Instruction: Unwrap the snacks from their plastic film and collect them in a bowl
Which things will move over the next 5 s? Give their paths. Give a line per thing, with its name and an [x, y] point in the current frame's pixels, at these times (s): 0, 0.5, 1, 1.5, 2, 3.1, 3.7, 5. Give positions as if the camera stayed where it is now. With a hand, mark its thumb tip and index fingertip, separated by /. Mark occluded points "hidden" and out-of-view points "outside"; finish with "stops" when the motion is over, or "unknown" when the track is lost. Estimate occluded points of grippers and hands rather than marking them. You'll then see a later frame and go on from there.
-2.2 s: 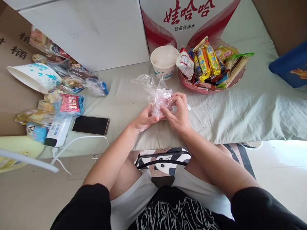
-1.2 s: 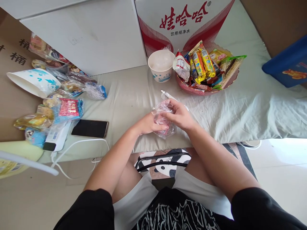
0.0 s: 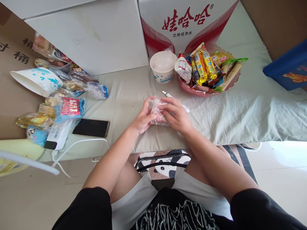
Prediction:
clear plastic film: [158, 112] [158, 108] [156, 107] [146, 103] [147, 102] [155, 112] [149, 114] [148, 122]
pink snack packets: [159, 116] [158, 113] [156, 112] [148, 106] [149, 105] [158, 114] [152, 114] [154, 115]
left hand: [160, 114]/[156, 97] [156, 106]/[154, 105] [157, 106]/[151, 97] [146, 102]/[138, 97] [147, 102]/[135, 100] [151, 108]/[142, 102] [136, 101]/[130, 97] [140, 105]/[139, 111]
right hand: [162, 110]/[157, 111] [163, 112]/[159, 104] [160, 116]/[156, 108] [174, 106]/[168, 99] [175, 104]/[173, 99] [178, 104]/[175, 98] [166, 117]/[160, 116] [157, 127]/[152, 114]

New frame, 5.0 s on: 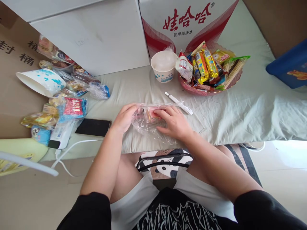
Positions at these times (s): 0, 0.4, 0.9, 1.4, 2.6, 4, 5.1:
clear plastic film: [149, 121] [148, 121] [152, 115] [147, 108] [149, 118] [161, 114] [159, 117]
pink snack packets: [154, 114] [159, 113] [167, 106] [221, 86] [215, 81] stops
left hand: [141, 104]/[140, 110] [140, 104]/[137, 108] [138, 115]/[135, 106] [136, 112]/[131, 105] [136, 114]/[131, 107] [136, 99]/[136, 103] [129, 97]/[127, 93]
right hand: [158, 126]/[153, 113] [160, 121]/[158, 104] [159, 115]/[162, 97] [209, 94]/[243, 68] [216, 84]/[215, 63] [185, 101]/[189, 95] [190, 100]/[196, 94]

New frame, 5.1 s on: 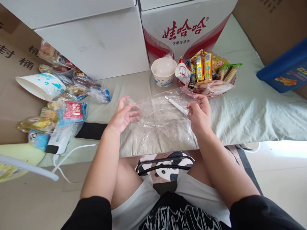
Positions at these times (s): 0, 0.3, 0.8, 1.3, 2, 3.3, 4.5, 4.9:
clear plastic film: [161, 120] [159, 120] [155, 116] [155, 116] [163, 137] [158, 113] [160, 113] [160, 119]
left hand: [132, 101]/[129, 97] [136, 109]/[125, 94] [130, 107]/[126, 102] [128, 108]/[125, 111] [135, 106]/[129, 113] [155, 117]/[154, 114] [153, 115]/[152, 111] [143, 111]/[144, 115]
right hand: [190, 103]/[195, 98] [188, 101]/[195, 95] [185, 106]/[181, 101] [185, 107]/[184, 108] [195, 107]/[187, 119] [166, 111]/[170, 111] [166, 113]/[168, 113] [175, 110]/[173, 114]

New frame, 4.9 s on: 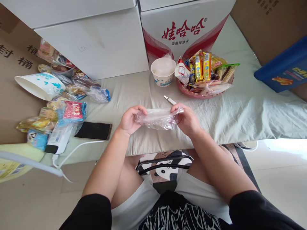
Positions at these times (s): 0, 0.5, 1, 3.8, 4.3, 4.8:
clear plastic film: [159, 118] [158, 112] [163, 112] hidden hidden hidden
left hand: [143, 110]/[144, 114] [148, 113]/[144, 105] [166, 115]/[165, 109] [153, 59]/[155, 60] [130, 110]/[131, 107] [140, 113]/[143, 109]
right hand: [174, 109]/[172, 113] [168, 113]/[172, 109] [164, 115]/[169, 118] [167, 114]/[165, 113] [164, 117]/[161, 113] [188, 101]/[191, 94]

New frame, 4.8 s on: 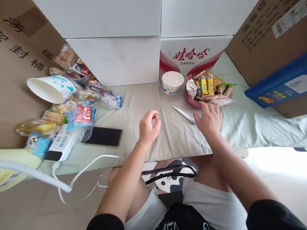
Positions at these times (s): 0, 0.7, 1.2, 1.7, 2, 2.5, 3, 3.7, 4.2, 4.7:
pink snack packets: [217, 99] [247, 94] [246, 67] hidden hidden hidden hidden hidden hidden hidden
red bowl of snacks: [207, 90] [233, 86] [234, 64] [219, 60] [230, 51] hidden hidden hidden hidden hidden
clear plastic bowl: hidden hidden hidden hidden hidden [57, 79] [67, 73] [21, 45] [97, 92] [141, 90]
film-wrapped pink snack: [66, 57] [66, 57] [66, 57] [66, 57] [66, 57] [66, 57] [69, 62] [9, 10] [103, 58] [150, 83]
left hand: [156, 120]/[159, 116] [197, 114]/[201, 113] [216, 91]/[214, 89] [216, 91]/[217, 93] [192, 104]/[193, 98] [143, 135]/[147, 127] [134, 133]/[137, 129] [132, 131]/[138, 129] [142, 131]/[146, 131] [144, 129]/[147, 129]
right hand: [197, 111]/[199, 105] [226, 103]/[225, 104] [228, 74]/[228, 75] [218, 69]/[222, 62] [220, 85]/[216, 72] [88, 89]/[87, 91] [81, 84]/[73, 84] [34, 58]/[31, 59] [89, 74]/[97, 79] unknown

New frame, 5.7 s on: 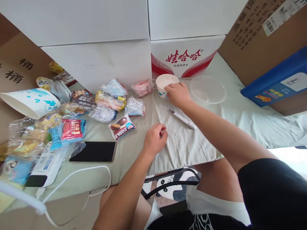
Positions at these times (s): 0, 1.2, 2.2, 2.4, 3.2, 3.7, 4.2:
small paper bowl with blue print: [166, 86] [230, 64] [222, 63] stops
large paper bowl with blue print: [33, 103] [33, 103] [33, 103] [33, 103] [35, 105] [143, 90] [190, 81]
clear plastic bowl: [208, 90] [208, 90] [180, 94] [175, 97] stops
left hand: [164, 131]/[166, 132] [238, 106]/[241, 108] [145, 143]/[150, 141] [147, 141]/[151, 137] unknown
right hand: [168, 93]/[164, 91] [233, 76]/[229, 67] [183, 104]/[180, 102] [165, 100]/[163, 92] [48, 107]/[43, 103] [149, 109]/[146, 93] [191, 103]/[190, 90]

